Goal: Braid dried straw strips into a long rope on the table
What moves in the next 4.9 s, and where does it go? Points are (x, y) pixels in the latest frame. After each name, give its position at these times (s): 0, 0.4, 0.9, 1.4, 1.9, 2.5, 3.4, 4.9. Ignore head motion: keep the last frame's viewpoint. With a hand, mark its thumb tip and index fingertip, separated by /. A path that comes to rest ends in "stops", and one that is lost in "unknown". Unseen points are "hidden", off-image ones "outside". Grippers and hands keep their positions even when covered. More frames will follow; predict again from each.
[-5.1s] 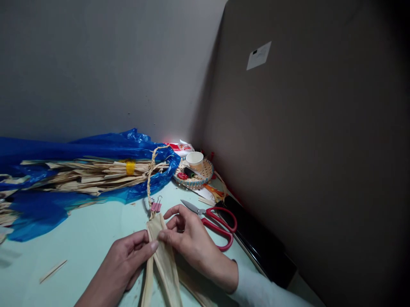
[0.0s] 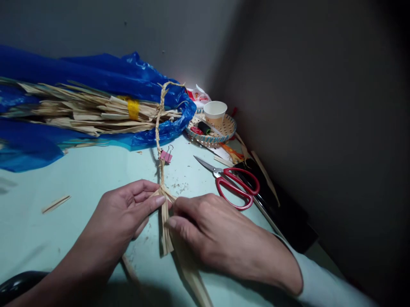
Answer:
wide dried straw strip: (186, 260) (181, 265) (172, 263) hidden hidden hidden hidden hidden
left hand: (174, 200)/(165, 193) (173, 197)/(167, 191) (175, 201)/(168, 193) (165, 196)/(170, 197) (166, 198)/(172, 200) (164, 194)/(165, 204) (164, 201)/(162, 212) (159, 219)/(170, 222)
right hand: (175, 215)/(181, 228) (181, 190)/(185, 196) (167, 194)/(171, 217) (176, 202)/(174, 210) (161, 208)/(158, 220) (160, 218)/(156, 224) (174, 203)/(172, 218) (166, 199)/(171, 218)

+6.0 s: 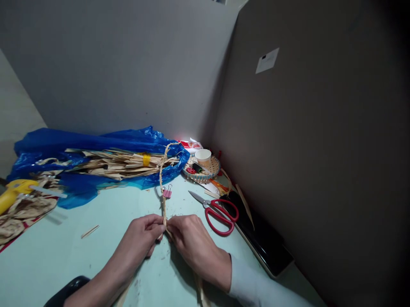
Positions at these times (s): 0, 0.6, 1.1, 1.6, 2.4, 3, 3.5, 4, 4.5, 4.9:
left hand: (170, 224)/(167, 228) (167, 227)/(161, 241) (169, 225)/(163, 235) (173, 226)/(166, 236) (167, 231)/(163, 245) (163, 230)/(161, 248) (164, 243)/(171, 249) (172, 224)/(169, 232) (172, 230)/(161, 246) (169, 228)/(164, 243)
right hand: (173, 229)/(170, 242) (170, 236)/(165, 247) (165, 250)/(162, 244) (165, 227)/(165, 239) (165, 225)/(165, 235) (167, 225)/(162, 238) (165, 229)/(163, 240) (166, 227)/(161, 238) (172, 234)/(173, 243) (168, 255)/(163, 244)

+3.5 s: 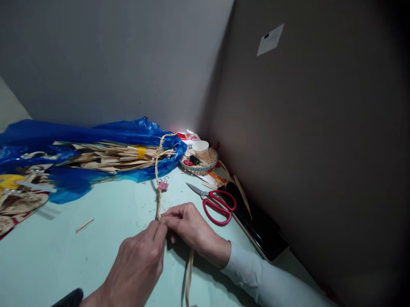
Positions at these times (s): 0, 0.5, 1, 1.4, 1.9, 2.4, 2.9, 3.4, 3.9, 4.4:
left hand: (161, 234)/(169, 239) (168, 216)/(165, 223) (168, 221)/(158, 238) (166, 220)/(162, 234) (168, 220)/(166, 230) (167, 220)/(162, 224) (167, 221)/(161, 233) (168, 222)/(161, 233) (159, 222)/(158, 239) (155, 241)/(167, 245)
right hand: (161, 221)/(160, 232) (162, 219)/(158, 230) (170, 225)/(170, 234) (165, 246)/(160, 235) (161, 218)/(163, 230) (166, 222)/(164, 232) (168, 222)/(167, 230) (168, 220)/(165, 228) (166, 223)/(167, 229) (161, 222)/(164, 221)

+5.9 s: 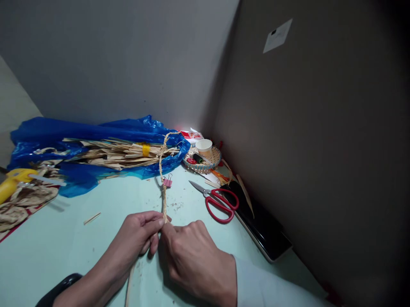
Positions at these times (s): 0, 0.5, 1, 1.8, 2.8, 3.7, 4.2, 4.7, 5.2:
left hand: (170, 217)/(169, 229) (169, 217)/(171, 222) (171, 222)/(164, 215) (163, 238)/(168, 248) (171, 228)/(169, 226) (171, 220)/(163, 239) (170, 224)/(157, 245) unknown
right hand: (170, 249)/(165, 238) (163, 227)/(165, 226) (164, 220)/(169, 238) (163, 221)/(169, 243) (164, 224)/(165, 239) (172, 223)/(175, 235) (168, 235)/(167, 247) (163, 256)/(157, 249) (160, 228)/(165, 236)

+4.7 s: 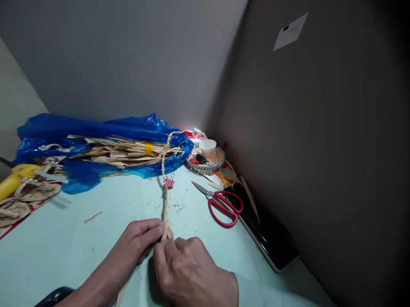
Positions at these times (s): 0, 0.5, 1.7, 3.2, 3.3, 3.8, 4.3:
right hand: (164, 259)/(158, 252) (162, 230)/(167, 239) (169, 233)/(177, 247) (171, 236)/(172, 236) (174, 235)/(173, 240) (169, 249)/(165, 256) (167, 250)/(168, 251)

